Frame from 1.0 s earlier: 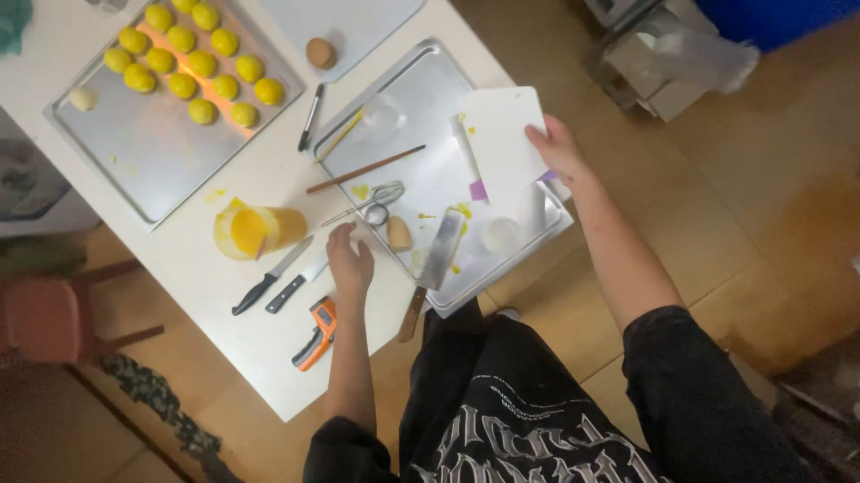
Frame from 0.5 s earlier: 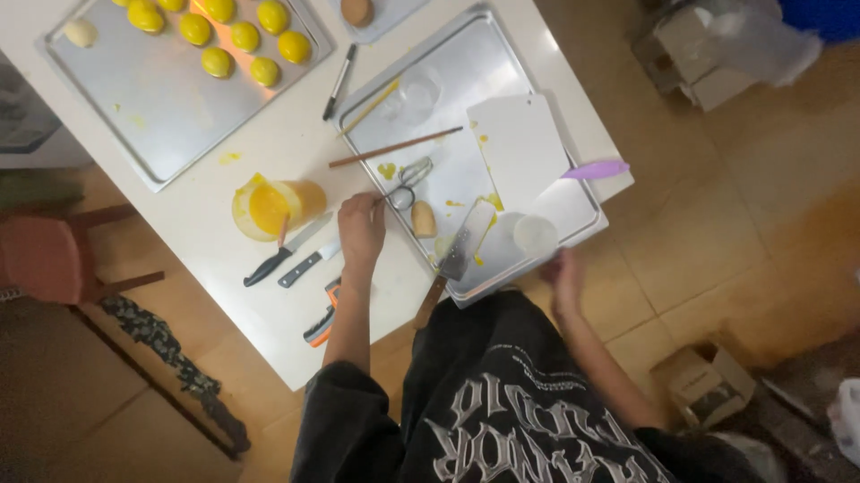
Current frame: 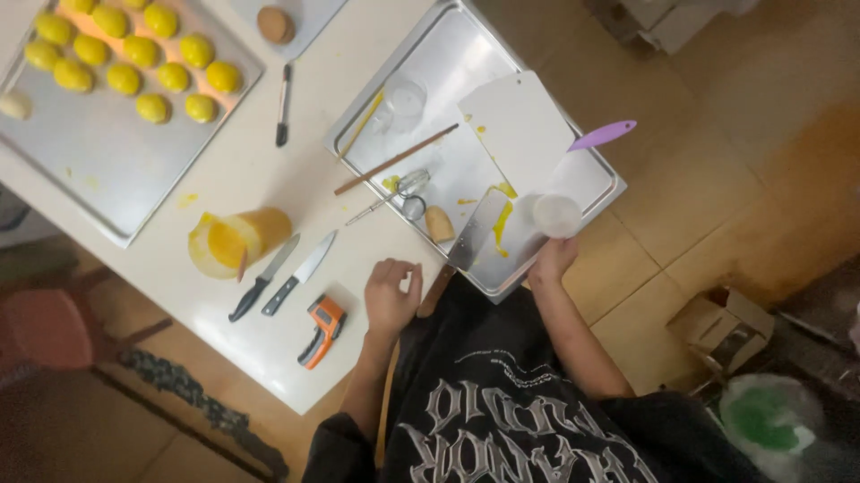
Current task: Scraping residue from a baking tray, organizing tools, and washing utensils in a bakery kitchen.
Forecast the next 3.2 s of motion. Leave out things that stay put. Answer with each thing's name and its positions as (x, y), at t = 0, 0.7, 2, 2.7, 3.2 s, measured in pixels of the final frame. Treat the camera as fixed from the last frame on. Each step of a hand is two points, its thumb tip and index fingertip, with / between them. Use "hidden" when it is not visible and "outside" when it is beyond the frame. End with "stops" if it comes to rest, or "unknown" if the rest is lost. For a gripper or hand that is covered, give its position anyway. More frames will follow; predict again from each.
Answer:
metal baking tray with utensils: (473, 150) (485, 193) outside outside outside
white plastic dough scraper: (517, 131) (543, 168) outside outside hidden
small metal whisk: (392, 196) (391, 211) hidden hidden outside
left hand: (420, 268)/(414, 271) (361, 117)/(370, 118) (763, 432)/(745, 431) outside outside/(851, 482)
right hand: (559, 218)/(557, 211) (561, 277)/(558, 270) outside outside outside

